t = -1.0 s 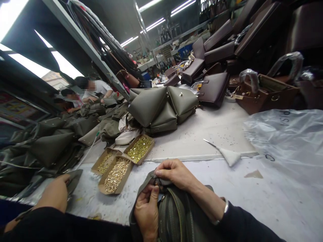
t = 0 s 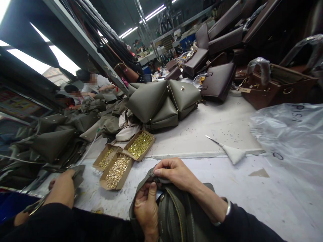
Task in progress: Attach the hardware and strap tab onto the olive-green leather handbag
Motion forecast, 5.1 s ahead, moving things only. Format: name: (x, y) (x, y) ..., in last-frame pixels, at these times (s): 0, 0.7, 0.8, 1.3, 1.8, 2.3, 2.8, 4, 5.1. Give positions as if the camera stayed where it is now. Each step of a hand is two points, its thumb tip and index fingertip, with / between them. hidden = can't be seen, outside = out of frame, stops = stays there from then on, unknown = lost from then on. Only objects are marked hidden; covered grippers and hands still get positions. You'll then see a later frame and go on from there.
olive-green leather handbag: (174, 212) (175, 212) (175, 212) (175, 212) (174, 211) (174, 212) (173, 215) (167, 217) (170, 206)
left hand: (154, 181)/(152, 185) (153, 181)/(152, 185) (153, 182)/(152, 185) (154, 182)/(153, 184) (155, 182)/(152, 185) (156, 183)/(151, 185) (150, 185)/(150, 186) (138, 194)/(145, 172) (153, 174)/(157, 167)
right hand: (154, 173)/(154, 175) (155, 173)/(154, 175) (155, 173)/(154, 175) (155, 174)/(154, 176) (155, 177)/(154, 179) (156, 181)/(155, 181) (162, 188)/(154, 181) (169, 175)/(162, 174) (164, 176)/(161, 159)

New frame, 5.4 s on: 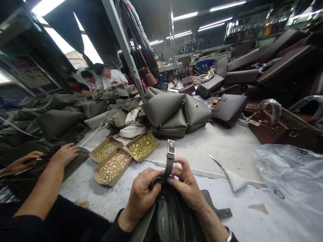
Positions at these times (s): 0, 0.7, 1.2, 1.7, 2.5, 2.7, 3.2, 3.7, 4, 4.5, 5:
olive-green leather handbag: (171, 216) (167, 219) (151, 204) (144, 197) (149, 192) (144, 196) (154, 213) (170, 230) (172, 232) (170, 232) (169, 233)
olive strap tab with buckle: (170, 159) (173, 211) (166, 200) hidden hidden hidden (165, 216) (175, 227) stops
small gold rivet: hidden hidden hidden hidden (116, 159) (114, 157) (129, 163) (160, 188) hidden hidden hidden
left hand: (158, 181)/(164, 176) (156, 189)/(159, 183) (161, 204)/(161, 193) (163, 204)/(167, 196) (170, 191)/(170, 194) (161, 202)/(168, 196) (155, 208)/(159, 202) (159, 206)/(160, 200) stops
right hand: (169, 181)/(172, 164) (166, 190)/(163, 201) (159, 169)/(159, 168) (121, 166)/(123, 169) (119, 163)/(117, 165) (110, 160)/(116, 161) (129, 163)/(134, 161) (162, 186)/(162, 189) (164, 188)/(162, 193) (162, 190)/(160, 196) (159, 194)/(158, 197)

